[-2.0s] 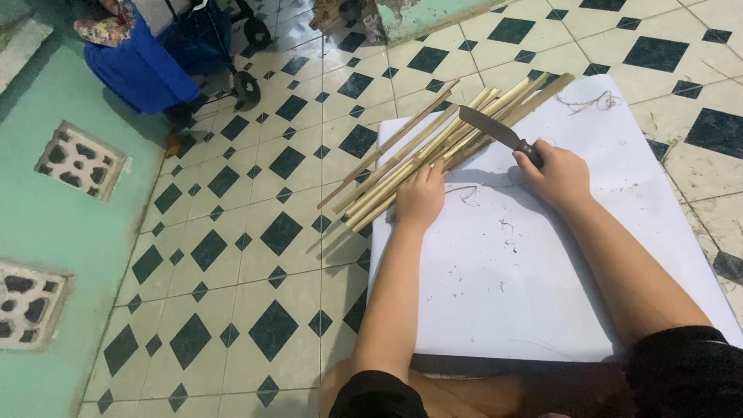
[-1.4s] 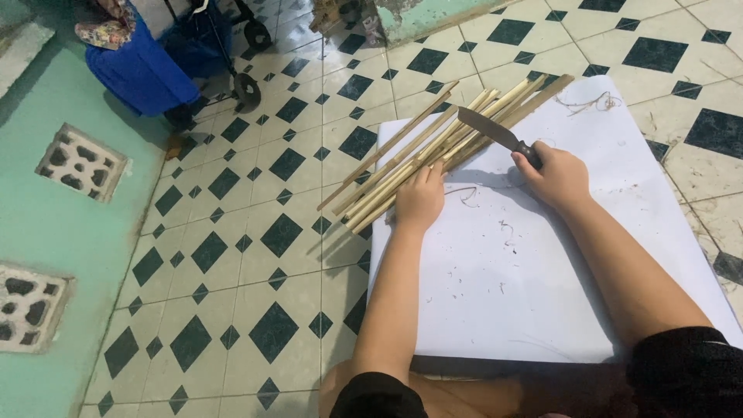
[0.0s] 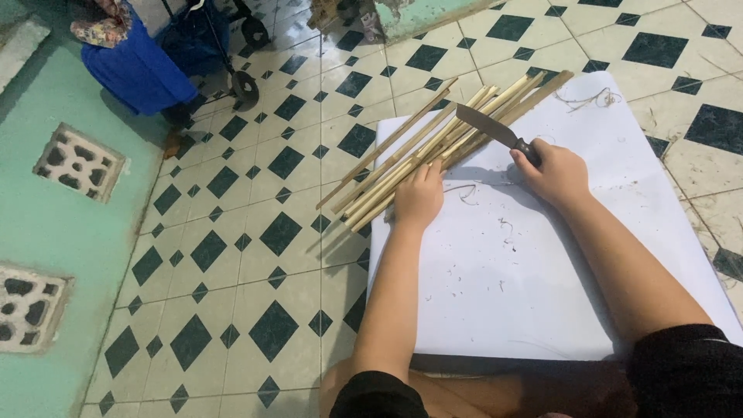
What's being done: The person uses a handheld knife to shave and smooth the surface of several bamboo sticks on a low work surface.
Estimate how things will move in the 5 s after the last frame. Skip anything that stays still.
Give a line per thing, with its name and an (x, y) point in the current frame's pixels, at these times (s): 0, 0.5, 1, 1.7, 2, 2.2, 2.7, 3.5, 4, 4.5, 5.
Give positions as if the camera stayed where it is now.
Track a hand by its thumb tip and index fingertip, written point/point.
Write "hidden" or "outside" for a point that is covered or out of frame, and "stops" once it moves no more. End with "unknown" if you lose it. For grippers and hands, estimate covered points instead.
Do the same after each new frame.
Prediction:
knife with black handle: (499, 132) (500, 131) (498, 132) (488, 143) (486, 143) (510, 121) (482, 148) (516, 113) (489, 141) (505, 122) (494, 146)
right hand: (517, 151)/(533, 162) (518, 150)/(533, 162) (517, 150)/(533, 162) (511, 160)/(530, 166) (510, 158)/(529, 165) (521, 148)/(539, 159) (510, 162)/(530, 161) (525, 143)/(542, 155) (512, 155)/(534, 161) (519, 157)/(539, 148) (534, 166)/(538, 153)

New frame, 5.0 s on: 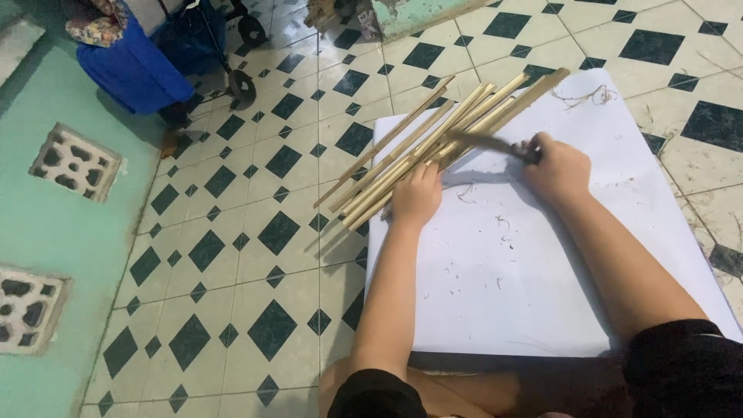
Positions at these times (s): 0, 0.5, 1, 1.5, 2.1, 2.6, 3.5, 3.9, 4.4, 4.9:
knife with black handle: (492, 144) (520, 108) (510, 134) (496, 130) (499, 121) (508, 120) (484, 137) (507, 123) (489, 134) (514, 103)
left hand: (437, 172)/(433, 167) (440, 173)/(436, 163) (439, 173)/(436, 166) (440, 172)/(437, 166) (439, 171)/(437, 165) (442, 171)/(435, 165) (445, 171)/(429, 174) (444, 177)/(430, 179) stops
right hand: (533, 164)/(536, 150) (538, 155)/(545, 149) (540, 158)/(545, 149) (529, 161)/(537, 150) (530, 158)/(538, 147) (535, 155)/(543, 145) (508, 156)/(529, 151) (540, 156)/(546, 142) (534, 154)/(537, 143) (545, 147)/(549, 135)

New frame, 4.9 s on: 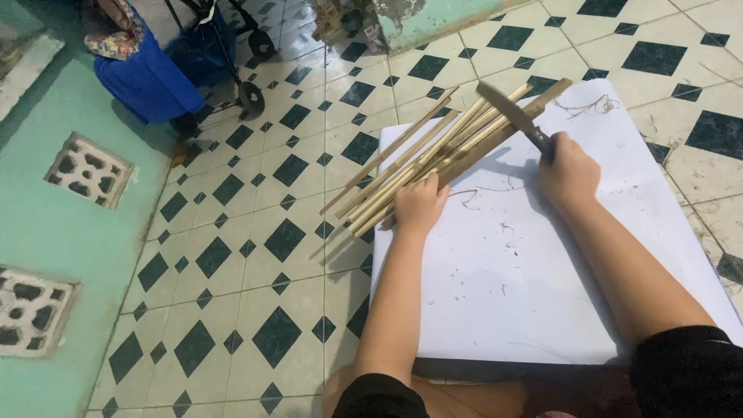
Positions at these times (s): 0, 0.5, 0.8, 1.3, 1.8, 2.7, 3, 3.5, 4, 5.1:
knife with black handle: (515, 116) (491, 150) (491, 155) (512, 116) (519, 117) (488, 149) (480, 148) (496, 159) (508, 149) (518, 131)
left hand: (440, 183)/(431, 193) (444, 184)/(431, 190) (445, 185)/(432, 188) (435, 183)/(428, 173) (435, 180)/(429, 168) (444, 182)/(430, 191) (447, 183)/(431, 193) (454, 191)/(438, 194) stops
right hand: (547, 159)/(550, 147) (537, 164)/(542, 147) (538, 157)/(543, 144) (543, 156)/(546, 145) (546, 160)/(550, 145) (515, 172)/(530, 155) (506, 173)/(519, 167) (520, 182)/(532, 176) (527, 169)/(538, 165) (531, 161)/(545, 162)

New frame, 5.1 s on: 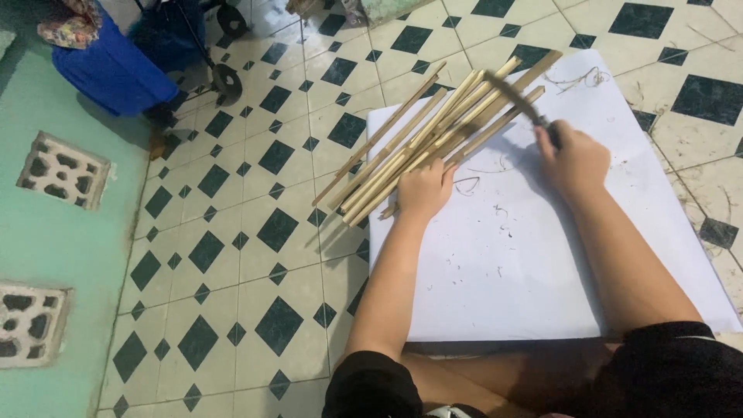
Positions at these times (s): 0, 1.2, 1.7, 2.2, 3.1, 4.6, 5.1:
knife with black handle: (520, 102) (524, 102) (507, 116) (503, 125) (504, 123) (487, 141) (477, 146)
right hand: (534, 135)/(549, 135) (538, 135)/(552, 136) (529, 142)/(544, 140) (529, 144)/(545, 142) (532, 143)/(547, 141) (515, 161)/(522, 150) (501, 168)/(507, 157)

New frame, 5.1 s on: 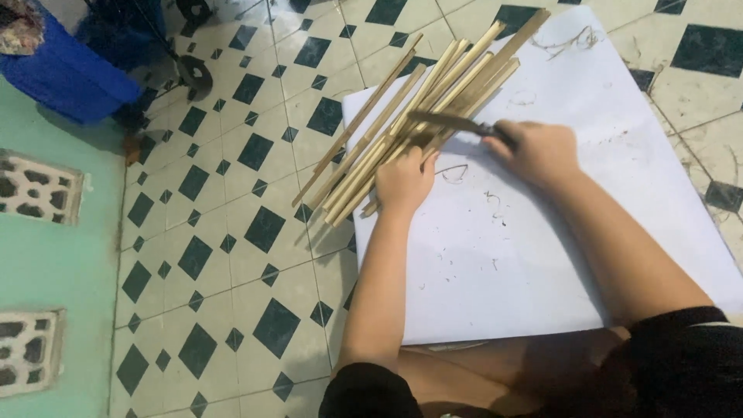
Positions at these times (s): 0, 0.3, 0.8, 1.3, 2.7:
knife with black handle: (461, 124) (462, 128) (452, 133) (449, 134) (491, 79)
right hand: (488, 146)/(494, 133) (489, 147)/(498, 132) (485, 150)/(492, 133) (487, 149)/(492, 131) (510, 118)/(521, 110)

